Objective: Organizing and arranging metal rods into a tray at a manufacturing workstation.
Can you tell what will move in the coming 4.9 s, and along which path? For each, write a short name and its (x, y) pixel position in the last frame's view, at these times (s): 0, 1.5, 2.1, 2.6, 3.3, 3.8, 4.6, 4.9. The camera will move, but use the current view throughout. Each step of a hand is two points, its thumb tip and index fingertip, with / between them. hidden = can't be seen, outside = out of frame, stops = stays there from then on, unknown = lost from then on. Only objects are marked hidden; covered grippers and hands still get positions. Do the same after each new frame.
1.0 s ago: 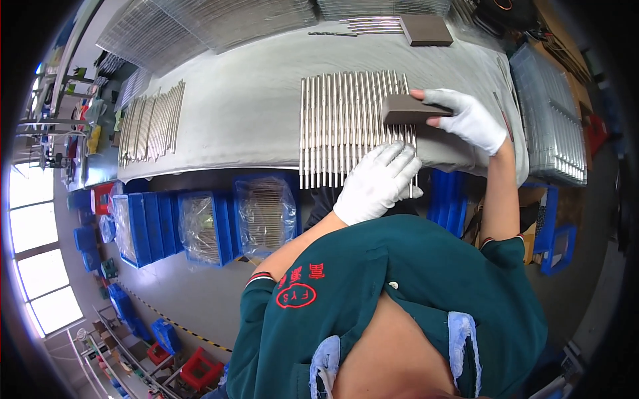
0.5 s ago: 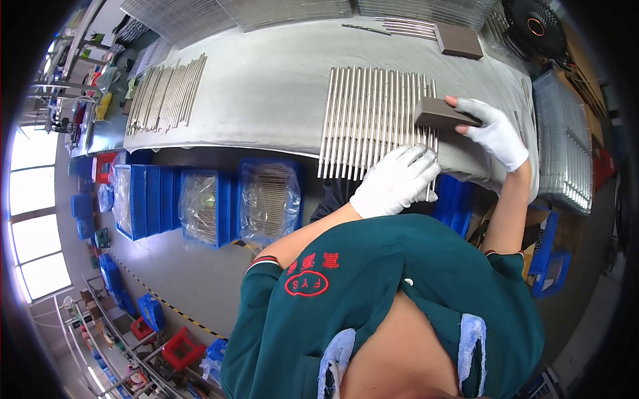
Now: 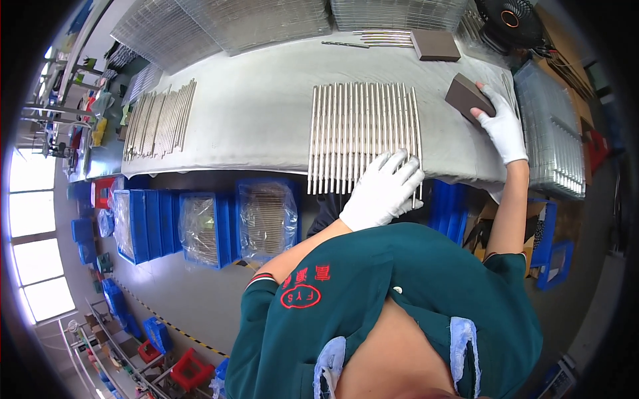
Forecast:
brown sanding block: (468, 99) (436, 116) (417, 124) (467, 104) (472, 115) stops
left hand: (415, 204)/(420, 171) (407, 202)/(413, 175) (410, 201)/(412, 176) (411, 202)/(413, 176) (404, 199)/(405, 169) (382, 129)/(386, 100) (416, 98)/(409, 85) (327, 97)/(325, 79)
right hand: (477, 109)/(483, 81) (449, 143)/(437, 121) (435, 149)/(419, 132) (473, 138)/(468, 110) (419, 154)/(411, 133) (409, 148)/(410, 137) (428, 152)/(422, 136) (440, 163)/(432, 135)

